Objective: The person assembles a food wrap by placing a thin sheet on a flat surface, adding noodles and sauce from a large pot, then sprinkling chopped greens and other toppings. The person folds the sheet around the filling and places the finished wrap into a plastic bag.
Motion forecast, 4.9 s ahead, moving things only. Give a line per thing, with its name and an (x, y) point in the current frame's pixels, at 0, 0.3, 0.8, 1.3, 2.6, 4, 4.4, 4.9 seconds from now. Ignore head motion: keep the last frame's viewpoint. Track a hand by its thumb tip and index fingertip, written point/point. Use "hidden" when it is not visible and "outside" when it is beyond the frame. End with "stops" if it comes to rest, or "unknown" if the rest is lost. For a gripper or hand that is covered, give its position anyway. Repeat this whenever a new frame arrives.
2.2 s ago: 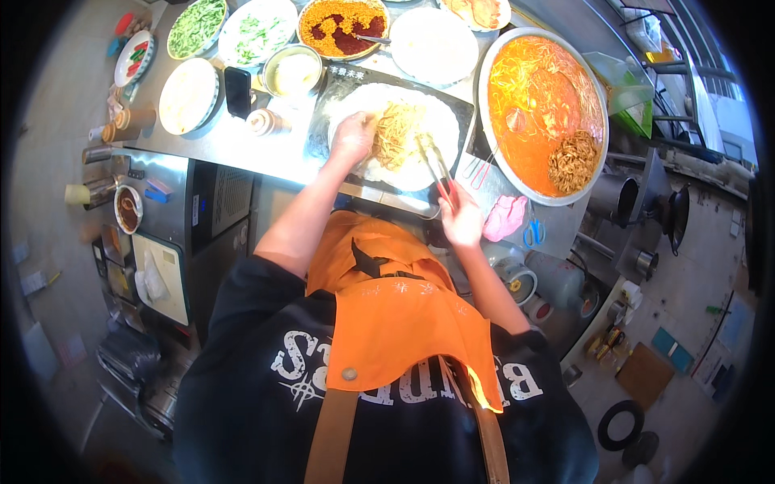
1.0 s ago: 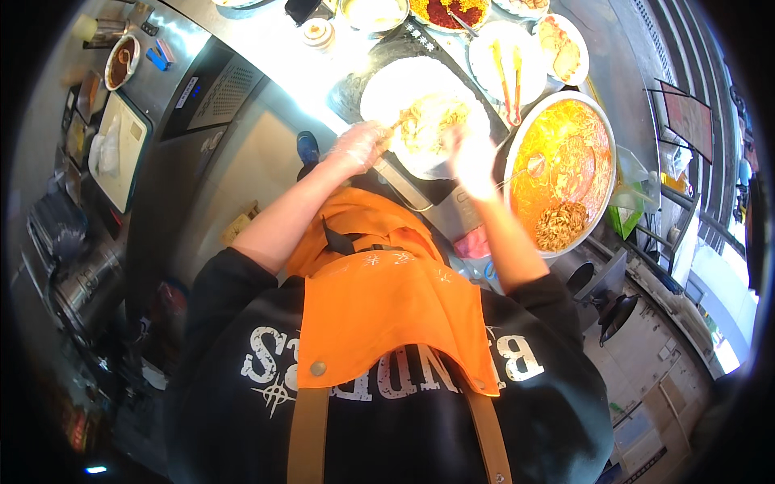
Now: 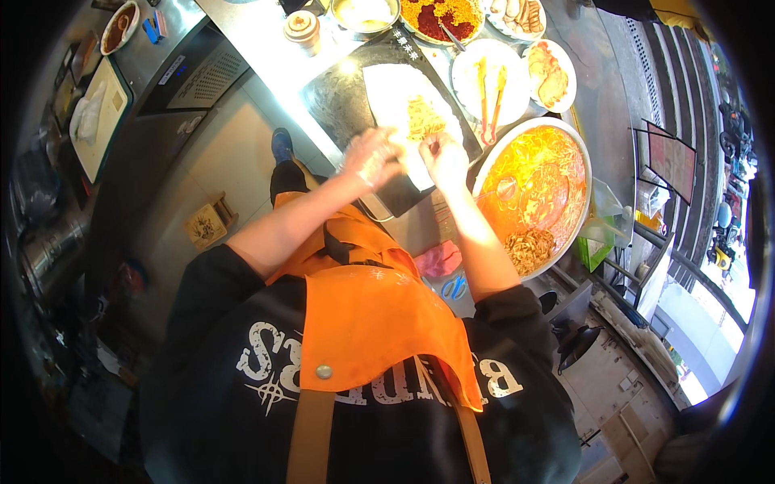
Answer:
thin white wrap with noodle filling: (413, 121) (415, 120) (417, 116) (410, 107) (401, 99) (396, 96) (392, 76) (405, 68)
left hand: (402, 164)/(399, 146) (400, 158)/(405, 139) (398, 155)/(405, 138) (414, 154)/(418, 146) (399, 123)/(391, 118) (395, 111)/(398, 90) (399, 80)/(396, 64) (384, 68)/(399, 55)
right hand: (422, 144)/(430, 145) (429, 156)/(438, 156) (454, 159)/(458, 166) (413, 133)/(416, 129) (407, 140)/(393, 106) (407, 67)/(407, 65) (407, 94)/(405, 69) (362, 176)/(370, 170)

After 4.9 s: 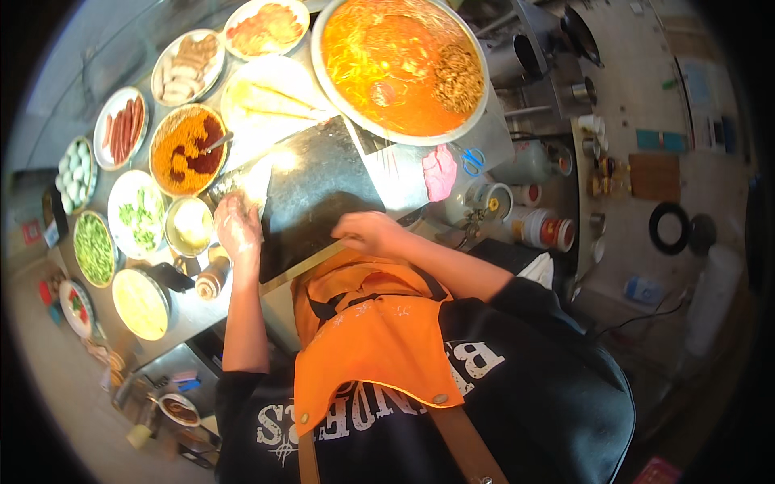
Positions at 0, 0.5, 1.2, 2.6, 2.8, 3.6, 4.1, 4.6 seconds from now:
clear plastic bag: hidden hidden hidden hidden hidden hidden (401, 244) (337, 290)
pink cloth: (438, 172) (423, 165) (436, 165) stops
left hand: (251, 206)/(240, 193) (300, 265)/(285, 260) (341, 256)/(323, 247) (373, 351)/(361, 340) (368, 373)/(356, 369) (339, 356)/(332, 354) (353, 300)/(345, 296) (327, 309)/(326, 302)
right hand: (344, 245)/(340, 236) (418, 171)/(421, 165) (410, 198)/(409, 174) (336, 236)/(339, 236) (318, 202)/(321, 197) (453, 165)/(453, 166) (382, 275)/(383, 274) (347, 306)/(352, 295)

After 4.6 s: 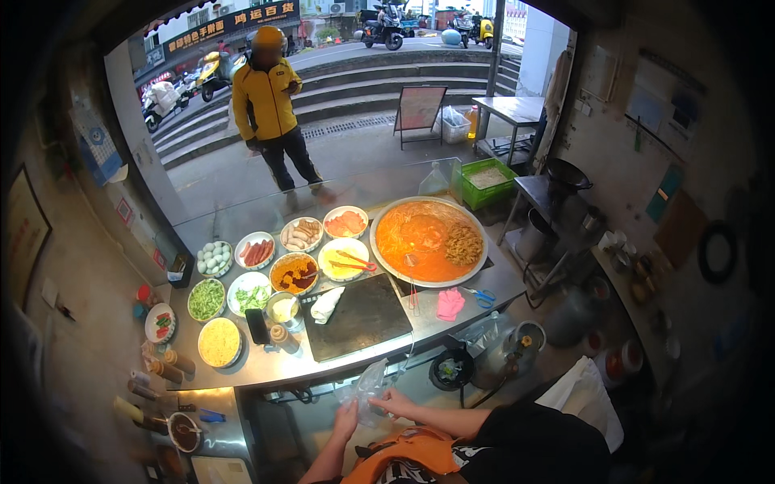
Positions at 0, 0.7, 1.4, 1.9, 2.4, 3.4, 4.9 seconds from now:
clear plastic bag: (367, 390) (336, 411) (334, 383) (329, 386) (323, 361) (364, 311) (329, 307)
left hand: (354, 400)/(357, 403) (328, 417)/(314, 405) (315, 390)/(307, 385) (304, 382)/(305, 374) (293, 378)/(297, 371) (343, 328)/(346, 335) (325, 309)/(318, 299)
right hand: (371, 401)/(381, 402) (341, 401)/(337, 403) (344, 365)/(337, 367) (332, 357)/(328, 356) (344, 334)/(340, 333) (390, 280)/(383, 289) (336, 298)/(318, 293)

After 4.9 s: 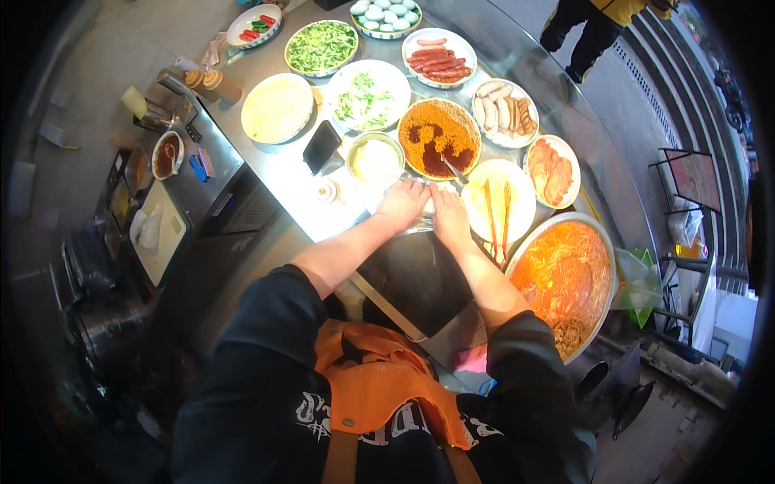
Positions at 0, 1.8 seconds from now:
thin white wrap with noodle filling: (424, 203) (223, 312)
clear plastic bag: (421, 211) (243, 292)
left hand: (417, 207)/(426, 188) (208, 302)/(236, 285)
right hand: (440, 212)/(434, 184) (241, 320)/(217, 271)

